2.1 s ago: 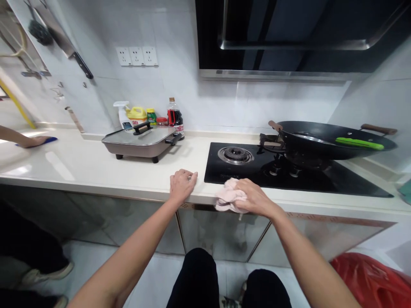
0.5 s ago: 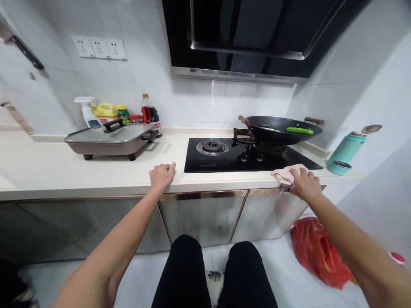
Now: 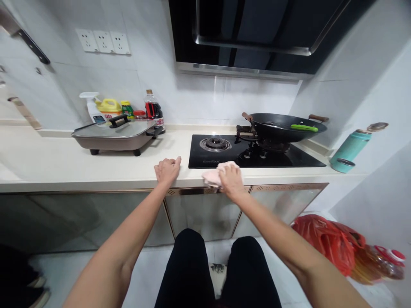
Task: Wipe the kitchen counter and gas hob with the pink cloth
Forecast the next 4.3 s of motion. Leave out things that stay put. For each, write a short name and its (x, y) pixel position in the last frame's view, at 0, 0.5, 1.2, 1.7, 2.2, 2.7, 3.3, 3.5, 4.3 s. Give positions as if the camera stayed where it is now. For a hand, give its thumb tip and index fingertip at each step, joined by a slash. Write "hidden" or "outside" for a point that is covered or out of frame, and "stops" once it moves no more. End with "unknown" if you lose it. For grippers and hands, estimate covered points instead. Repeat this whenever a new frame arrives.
pink cloth: (217, 175) (192, 177) (222, 176) (219, 168) (233, 168) (234, 175) (198, 179) (158, 181) (243, 178)
left hand: (179, 157)/(177, 165) (174, 159)/(174, 166) (178, 160)/(177, 166) (175, 160)/(175, 165) (234, 172)/(230, 159) (254, 186)/(254, 175) (190, 187)/(194, 178) (147, 193)/(155, 179) (240, 183)/(243, 178)
right hand: (220, 186)/(218, 171) (197, 184)/(194, 171) (227, 187)/(223, 172) (226, 167)/(229, 157) (258, 177)/(260, 169) (269, 183)/(263, 171) (267, 184)/(263, 172) (266, 184)/(263, 172) (262, 184)/(264, 173)

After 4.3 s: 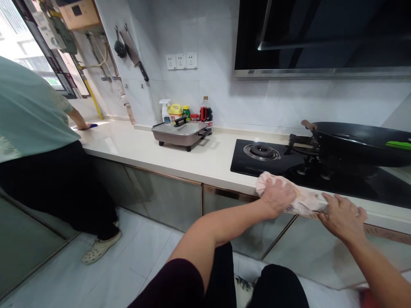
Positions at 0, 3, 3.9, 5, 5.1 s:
pink cloth: (293, 194) (229, 153) (257, 167) (243, 142) (247, 140)
left hand: (287, 199)/(292, 194) (231, 156)/(231, 153) (274, 170)/(274, 170) (245, 138)/(239, 138) (248, 136)/(241, 136)
right hand: (320, 209)/(324, 196) (329, 187)/(330, 199) (329, 186)/(328, 197) (327, 186)/(328, 197) (326, 186)/(329, 198)

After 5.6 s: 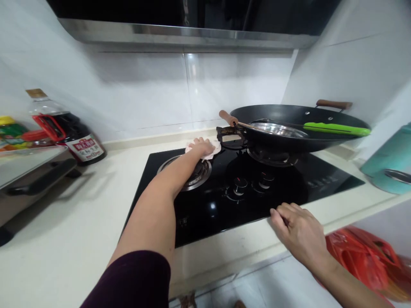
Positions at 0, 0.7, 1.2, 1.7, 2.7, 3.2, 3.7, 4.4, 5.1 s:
pink cloth: (207, 149) (229, 175) (200, 211) (239, 236) (196, 193) (204, 196) (271, 209) (265, 168) (251, 179)
left hand: (215, 146)/(207, 142) (233, 177)/(229, 171) (202, 218)/(201, 206) (251, 256)/(244, 222) (95, 264)/(104, 255) (97, 261)/(104, 254) (96, 262)/(104, 251) (101, 260)/(103, 249) (100, 263)/(103, 251)
right hand: (273, 211)/(284, 229) (275, 208)/(280, 221) (275, 207)/(276, 218) (281, 200)/(272, 202) (196, 192)/(198, 180) (194, 205)/(203, 184) (275, 216)/(271, 201) (257, 162)/(259, 165) (265, 198)/(256, 192)

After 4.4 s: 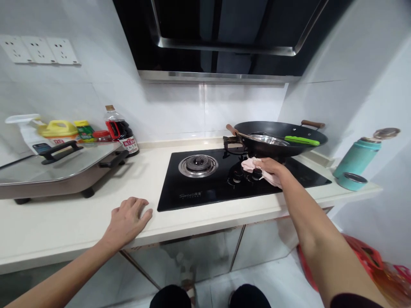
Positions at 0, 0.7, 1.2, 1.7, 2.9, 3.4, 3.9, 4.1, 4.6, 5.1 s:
pink cloth: (258, 168) (246, 172) (237, 167) (229, 168) (256, 191) (293, 171) (282, 180) (275, 185) (200, 220) (276, 213)
right hand: (252, 162)/(255, 166) (255, 185)/(250, 182) (240, 175)/(240, 171) (218, 171)/(219, 167) (262, 196)/(262, 192) (295, 168)/(301, 169) unknown

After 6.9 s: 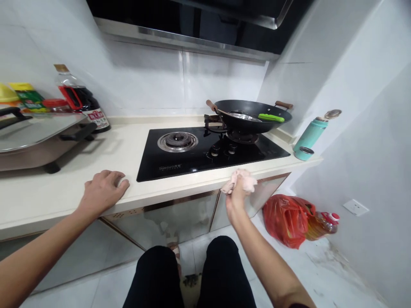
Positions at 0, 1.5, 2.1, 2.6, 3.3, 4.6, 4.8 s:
pink cloth: (240, 181) (276, 159) (181, 183) (190, 181) (202, 186) (166, 192) (165, 193)
left hand: (125, 179)/(124, 178) (125, 181)/(124, 180) (127, 180)/(126, 181) (125, 180)/(124, 181) (115, 175)/(124, 176) (121, 195)/(132, 188) (134, 202)/(137, 190)
right hand: (232, 176)/(232, 177) (275, 152)/(282, 153) (174, 178)/(181, 171) (191, 176)/(194, 170) (194, 178)/(199, 174) (158, 189)/(162, 183) (157, 188)/(161, 183)

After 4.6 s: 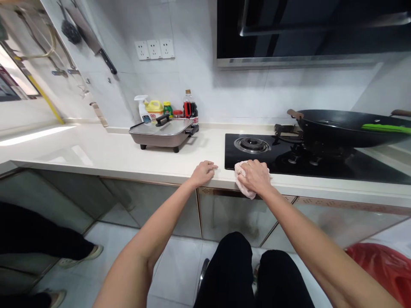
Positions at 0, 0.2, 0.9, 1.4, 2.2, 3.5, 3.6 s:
left hand: (213, 172)/(218, 169) (222, 179)/(222, 171) (212, 174)/(216, 171) (216, 174)/(212, 174) (204, 198)/(206, 198) (193, 201)/(189, 201) (191, 200)/(188, 202)

